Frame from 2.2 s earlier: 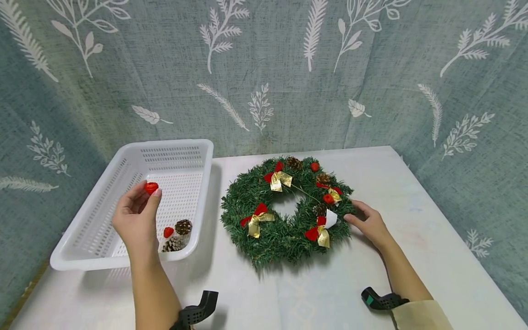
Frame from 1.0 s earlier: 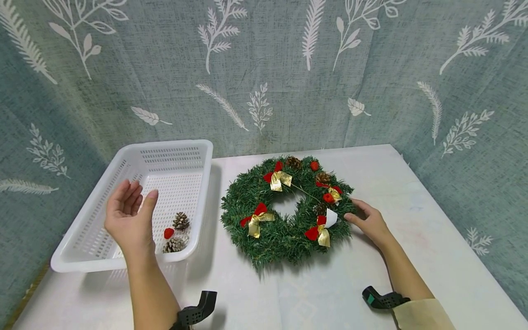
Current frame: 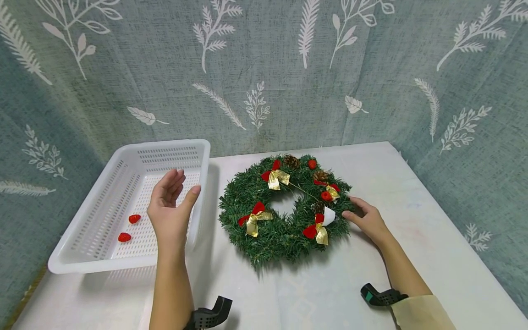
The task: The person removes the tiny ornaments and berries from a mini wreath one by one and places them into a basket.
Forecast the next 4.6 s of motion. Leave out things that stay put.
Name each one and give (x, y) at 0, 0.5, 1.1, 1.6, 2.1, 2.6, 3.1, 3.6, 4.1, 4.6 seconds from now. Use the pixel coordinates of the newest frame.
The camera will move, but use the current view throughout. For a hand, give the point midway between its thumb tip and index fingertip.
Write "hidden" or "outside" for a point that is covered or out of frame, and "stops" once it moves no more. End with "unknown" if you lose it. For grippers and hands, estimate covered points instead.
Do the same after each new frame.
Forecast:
left hand: (182, 177) (210, 179) (241, 182) (264, 181) (285, 185) (300, 190) (308, 194) (310, 200) stops

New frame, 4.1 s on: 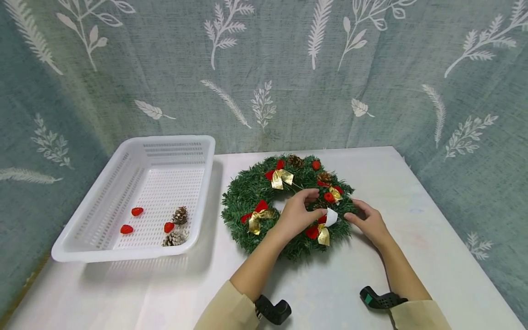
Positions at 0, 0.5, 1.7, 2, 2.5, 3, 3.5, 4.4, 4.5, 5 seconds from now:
white-tipped brown pine cone: (321, 205) (323, 207) (322, 207) (322, 206) (321, 207) (320, 207) (320, 208) (316, 202) (315, 200) (312, 193)
left hand: (316, 199) (315, 201) (313, 205) (311, 206) (310, 206) (313, 206) (317, 207) (309, 201) (308, 200) (302, 192)

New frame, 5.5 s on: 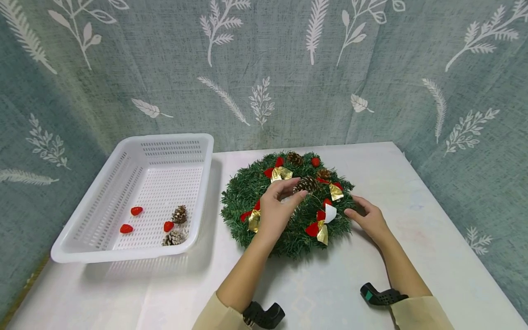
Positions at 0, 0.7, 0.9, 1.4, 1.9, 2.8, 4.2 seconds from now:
white-tipped brown pine cone: (307, 185) (300, 187) (293, 186) (273, 179) (259, 174) (222, 168) (179, 171)
left hand: (297, 185) (289, 189) (282, 190) (261, 184) (247, 180) (211, 171) (169, 173)

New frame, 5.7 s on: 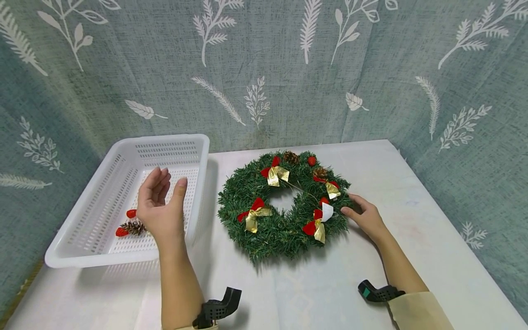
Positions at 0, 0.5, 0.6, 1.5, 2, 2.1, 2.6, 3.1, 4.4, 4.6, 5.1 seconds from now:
left hand: (167, 173) (194, 170) (200, 170) (255, 175) (291, 185) (295, 186) (321, 186) (322, 192) (320, 200) stops

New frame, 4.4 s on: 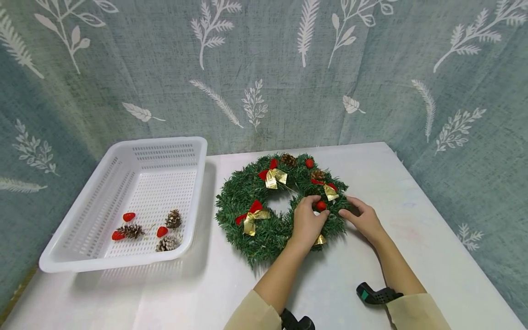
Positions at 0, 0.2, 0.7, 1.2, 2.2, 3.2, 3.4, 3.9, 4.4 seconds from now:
small red strawberry ornament: (321, 205) (321, 206) (322, 208) (323, 205) (321, 199) (310, 195) (300, 195) (273, 188) (239, 180)
left hand: (318, 202) (317, 203) (319, 203) (320, 201) (318, 196) (308, 193) (299, 193) (271, 186) (235, 175)

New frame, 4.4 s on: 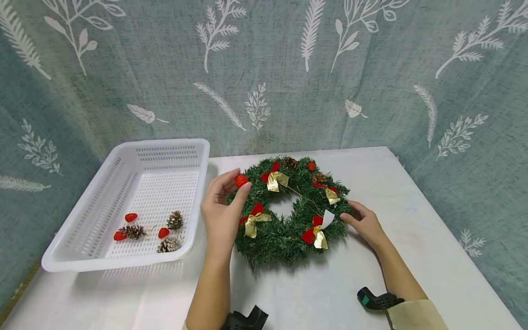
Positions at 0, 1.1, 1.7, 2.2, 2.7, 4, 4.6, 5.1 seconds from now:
small red strawberry ornament: (241, 182) (188, 180) (170, 185) (156, 191) (177, 231) stops
left hand: (238, 177) (185, 175) (166, 179) (153, 184) (154, 183) (178, 177) (213, 174) (233, 172)

